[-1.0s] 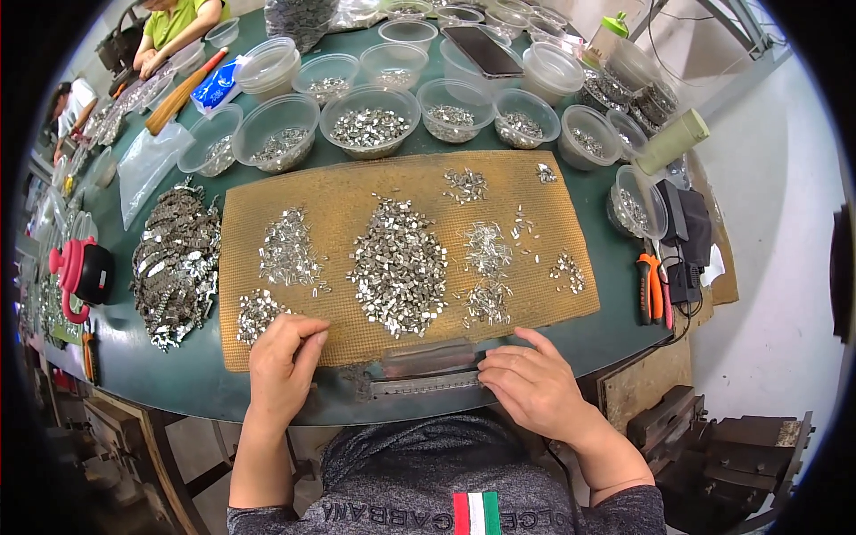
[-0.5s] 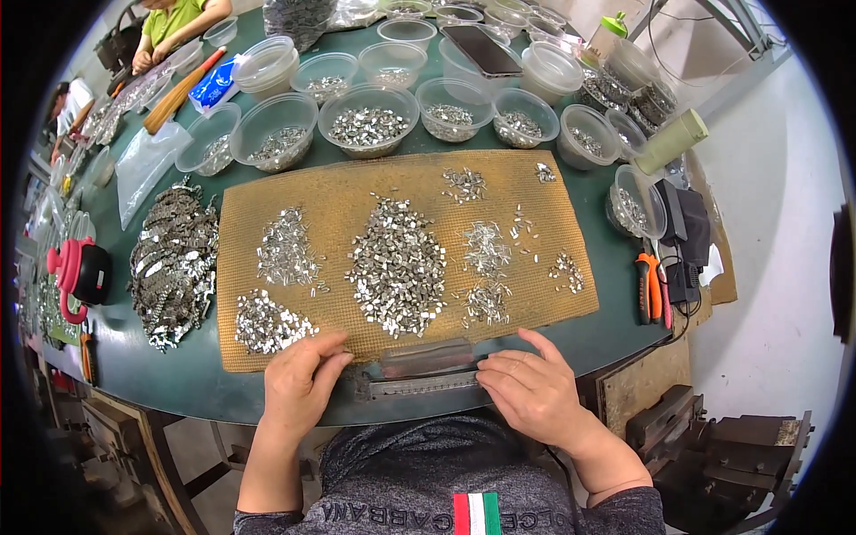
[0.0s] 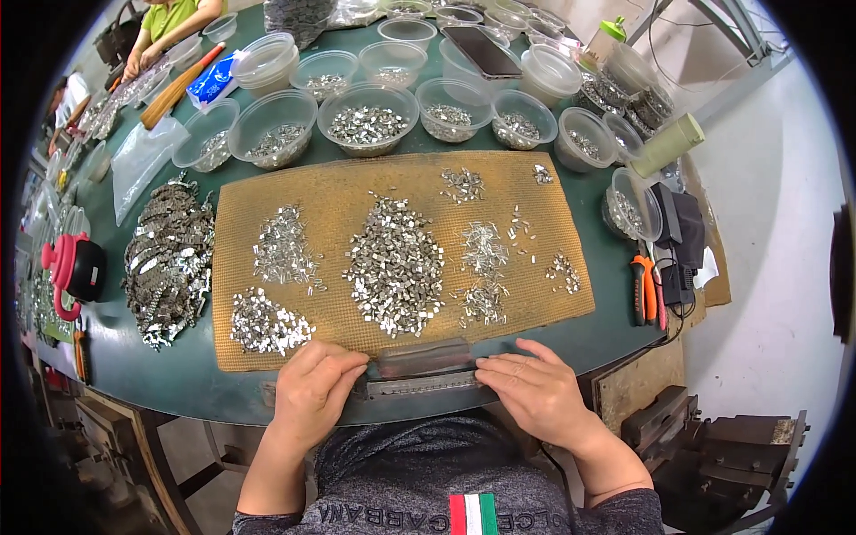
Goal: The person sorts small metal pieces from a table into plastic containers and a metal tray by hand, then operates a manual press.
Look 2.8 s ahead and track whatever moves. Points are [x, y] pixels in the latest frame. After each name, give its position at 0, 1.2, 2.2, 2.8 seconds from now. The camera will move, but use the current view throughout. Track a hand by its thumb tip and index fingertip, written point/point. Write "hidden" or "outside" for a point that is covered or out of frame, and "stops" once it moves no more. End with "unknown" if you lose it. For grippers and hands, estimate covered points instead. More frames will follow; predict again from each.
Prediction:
left hand: [360, 368]/[360, 358] [396, 397]/[396, 387] [326, 303]/[321, 291] [327, 292]/[320, 285]
right hand: [492, 384]/[487, 376] [515, 323]/[520, 318] [519, 335]/[521, 327] [478, 385]/[477, 377]

